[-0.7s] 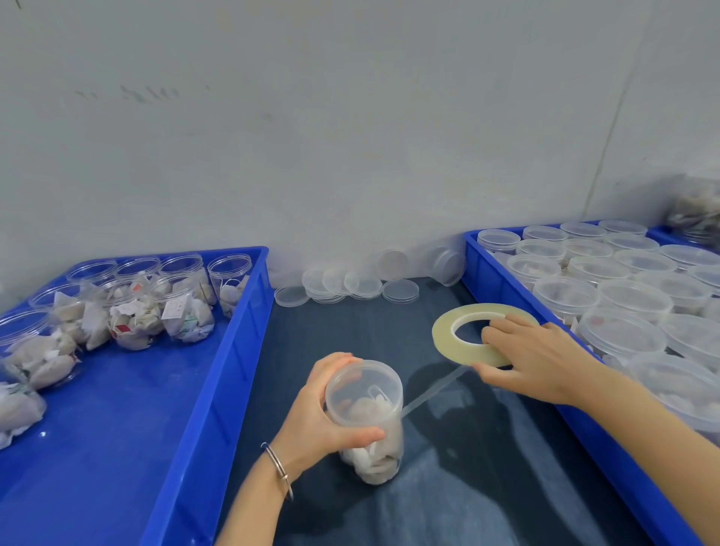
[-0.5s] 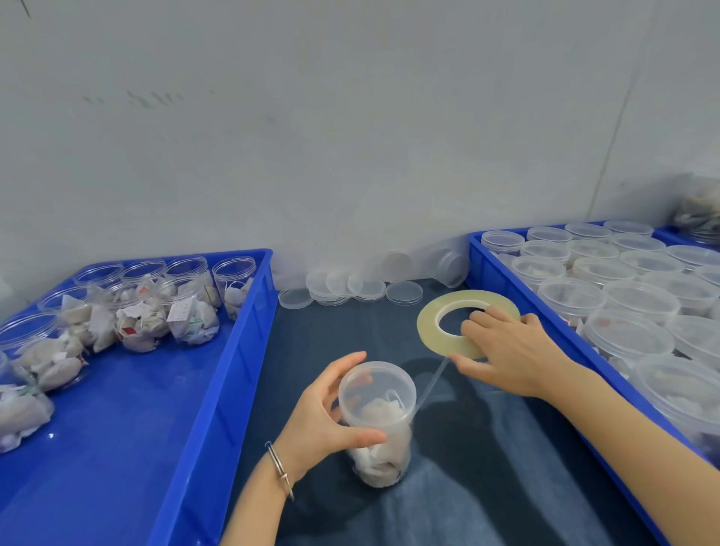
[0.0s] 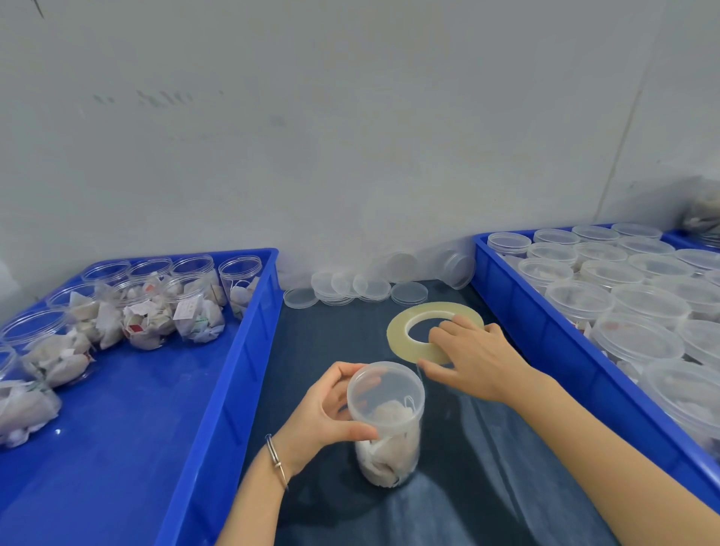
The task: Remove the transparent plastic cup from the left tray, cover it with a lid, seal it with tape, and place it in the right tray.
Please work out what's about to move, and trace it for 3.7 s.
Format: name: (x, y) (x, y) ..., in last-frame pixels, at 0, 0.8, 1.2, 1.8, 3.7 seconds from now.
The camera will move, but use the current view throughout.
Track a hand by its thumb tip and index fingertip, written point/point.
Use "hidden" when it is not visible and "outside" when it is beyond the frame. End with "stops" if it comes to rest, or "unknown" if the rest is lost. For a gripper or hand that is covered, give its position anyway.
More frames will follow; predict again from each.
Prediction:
yellowish roll of clear tape: (435, 332) (441, 341) (443, 336) (456, 347) (430, 406)
left hand: (380, 440)/(371, 378) (427, 376)/(405, 358) (428, 374)/(416, 369) (436, 380)/(418, 377) unknown
right hand: (415, 357)/(440, 353) (433, 365)/(432, 357) (428, 360)/(431, 350) (434, 366)/(438, 355) unknown

